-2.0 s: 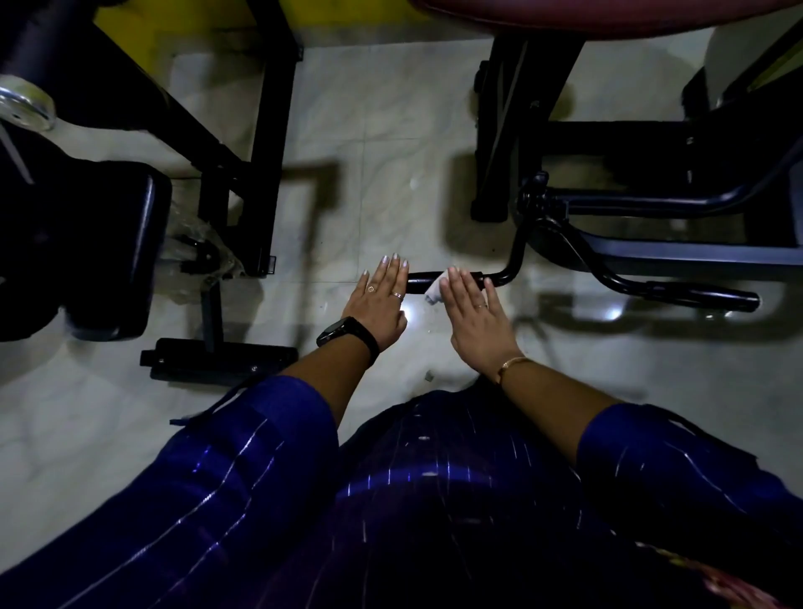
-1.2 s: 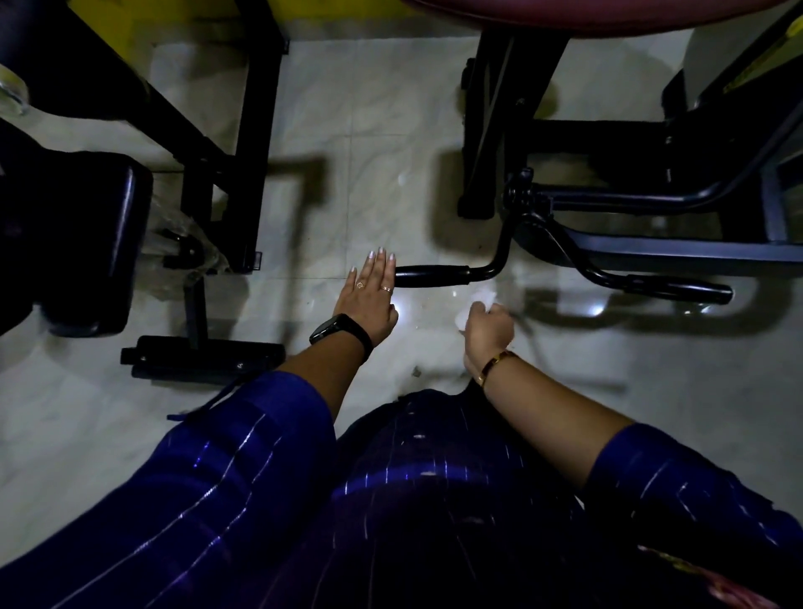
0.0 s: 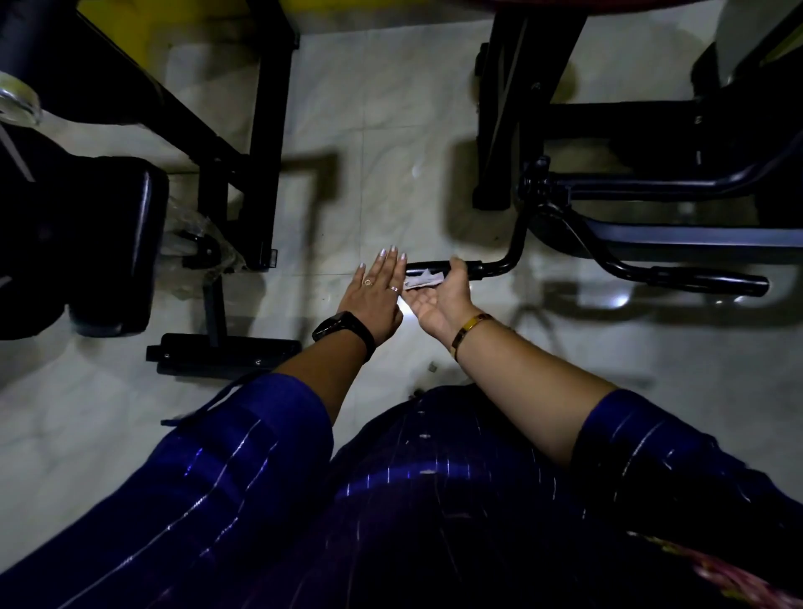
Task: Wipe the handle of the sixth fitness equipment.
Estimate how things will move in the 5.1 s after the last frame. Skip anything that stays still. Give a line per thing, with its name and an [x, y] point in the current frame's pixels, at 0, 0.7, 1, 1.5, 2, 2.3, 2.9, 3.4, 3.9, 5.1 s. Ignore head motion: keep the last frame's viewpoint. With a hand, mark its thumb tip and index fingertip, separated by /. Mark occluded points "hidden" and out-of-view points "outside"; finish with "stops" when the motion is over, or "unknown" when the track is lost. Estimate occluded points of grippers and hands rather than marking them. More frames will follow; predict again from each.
white cleaning wipe: [424, 279] [437, 285] [462, 287] [441, 264] [416, 267] [418, 264] [404, 269] [384, 268] hidden [384, 294]
left hand: [393, 302]/[398, 251] [394, 301]/[398, 252] [395, 301]/[397, 252] [395, 303]/[397, 253] [374, 265]/[386, 253] [346, 249]/[370, 253] [338, 249]/[366, 263] [325, 268]/[359, 281] [361, 283]/[415, 285] [367, 306]/[418, 284]
right hand: [448, 255]/[413, 265] [487, 261]/[433, 276] [482, 248]/[473, 257] [444, 293]/[448, 257] [444, 328]/[410, 275] [429, 293]/[423, 260] [436, 278]/[408, 275] [401, 300]/[399, 301] [402, 284]/[391, 280] [395, 273]/[380, 275]

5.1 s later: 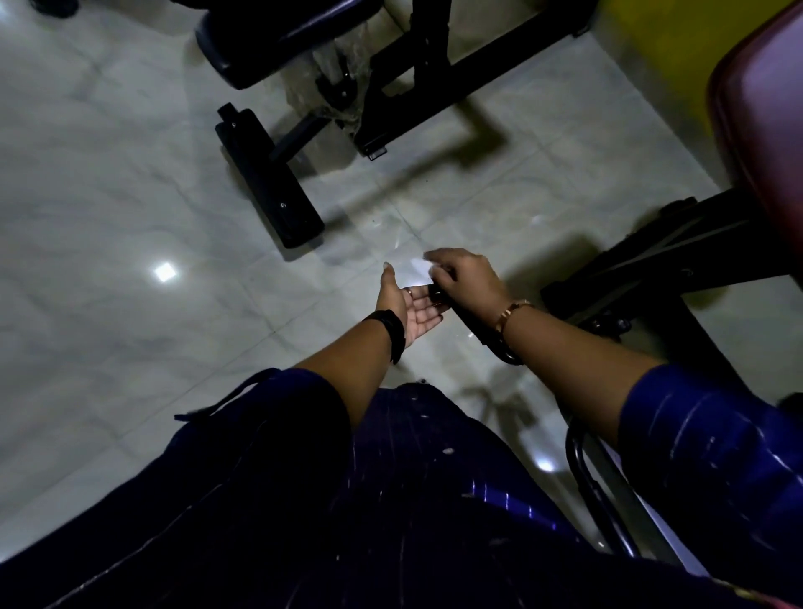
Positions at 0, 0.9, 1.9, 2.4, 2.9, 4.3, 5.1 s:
white cleaning wipe: [413, 271] [409, 273] [418, 271] [423, 270] [429, 270] [421, 270] [448, 281]
left hand: [392, 264]/[441, 294] [395, 257]/[443, 289] [397, 256]/[446, 289] [400, 254]/[447, 292] [403, 255]/[447, 293] [398, 254]/[443, 293] [415, 291]/[453, 253]
right hand: [437, 268]/[426, 256] [423, 279]/[421, 269] [428, 290]/[420, 272] [446, 305]/[433, 267] [451, 299]/[440, 263] [429, 290]/[425, 262] [452, 311]/[455, 272]

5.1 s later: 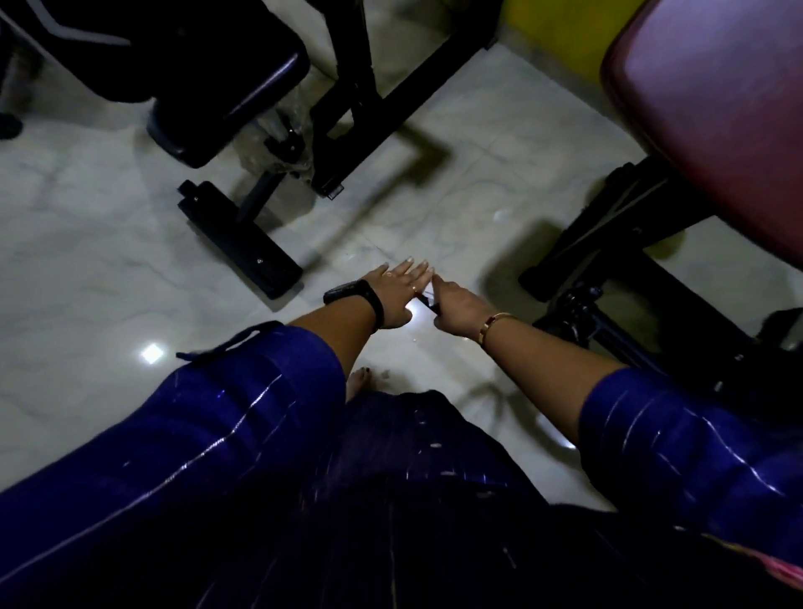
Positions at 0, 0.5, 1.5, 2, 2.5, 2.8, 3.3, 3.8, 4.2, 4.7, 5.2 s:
white cleaning wipe: [429, 293] [424, 296] [439, 304] [457, 315] [440, 302] [426, 297] [419, 303] [427, 296] [413, 288] [427, 288] [448, 300]
left hand: [402, 309]/[427, 266] [392, 299]/[431, 264] [393, 299]/[433, 265] [394, 295]/[433, 262] [414, 300]/[433, 261] [416, 297]/[432, 260] [413, 291]/[429, 257] [409, 289]/[429, 256] [393, 289]/[420, 257] [400, 292]/[430, 263] [408, 290]/[438, 265]
right hand: [440, 318]/[433, 283] [425, 326]/[438, 277] [443, 333]/[454, 296] [463, 342]/[478, 306] [448, 340]/[459, 290] [426, 310]/[438, 284] [434, 308]/[428, 282] [424, 305]/[442, 286] [411, 297]/[426, 273] [425, 282]/[428, 282] [456, 294]/[451, 300]

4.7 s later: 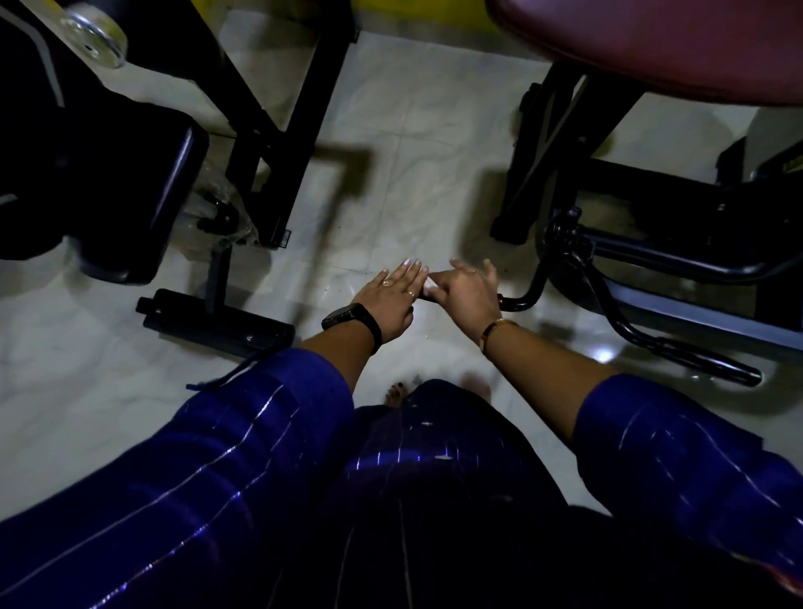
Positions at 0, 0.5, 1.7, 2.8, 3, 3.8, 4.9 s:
white cleaning wipe: [430, 286] [454, 288] [488, 303] [483, 302] [488, 302] [474, 302] [462, 291]
left hand: [407, 303]/[421, 262] [414, 297]/[429, 260] [432, 293]/[435, 266] stops
right hand: [427, 282]/[427, 281] [459, 279]/[456, 287] [487, 308]/[493, 290] [493, 316]/[493, 291] [483, 306]/[492, 286] [480, 313]/[489, 298] [465, 287]/[474, 291]

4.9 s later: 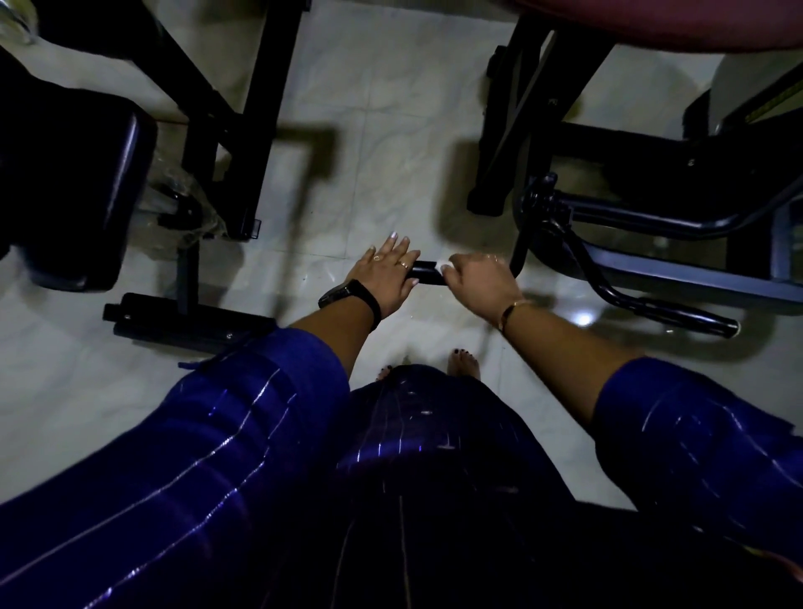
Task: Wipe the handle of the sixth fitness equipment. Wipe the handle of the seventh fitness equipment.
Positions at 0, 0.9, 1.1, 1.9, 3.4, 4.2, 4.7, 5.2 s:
white cleaning wipe: [444, 267] [454, 273] [405, 271] [408, 278] hidden [420, 271] [396, 168] outside
left hand: [413, 273]/[413, 243] [396, 271]/[403, 235] [394, 274]/[401, 235] [395, 271]/[400, 237] [355, 236]/[374, 245] [392, 219]/[411, 241] [378, 164]/[393, 173] outside
right hand: [447, 263]/[456, 266] [455, 293]/[460, 266] [403, 293]/[408, 248] [434, 299]/[409, 264] [402, 282]/[384, 260] [427, 287]/[418, 257] [397, 176]/[396, 156] outside

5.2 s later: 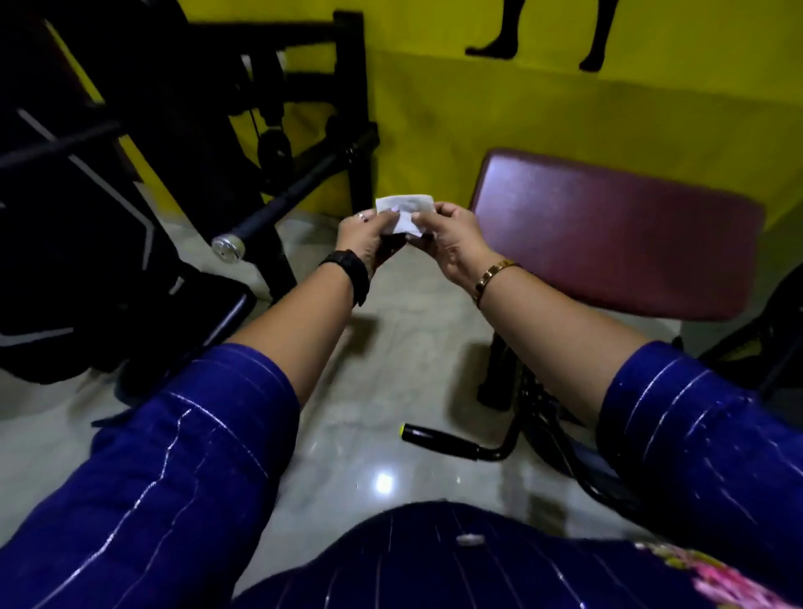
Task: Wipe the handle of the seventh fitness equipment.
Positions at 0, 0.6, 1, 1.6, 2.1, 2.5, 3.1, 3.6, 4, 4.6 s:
white cleaning wipe: [405, 213] outside outside outside outside [54, 26] [160, 122] [238, 185] [210, 237] [229, 242]
left hand: [397, 219]/[399, 222] outside outside outside outside [12, 29]/[10, 11] [132, 122]/[129, 107] [198, 208]/[206, 196] [171, 250]/[214, 253] [187, 241]/[223, 246]
right hand: [413, 222]/[419, 212] [409, 2]/outside outside outside outside [87, 32]/[90, 16] [154, 116]/[163, 100] [249, 192]/[243, 184] [234, 261]/[216, 241] [264, 275]/[224, 239]

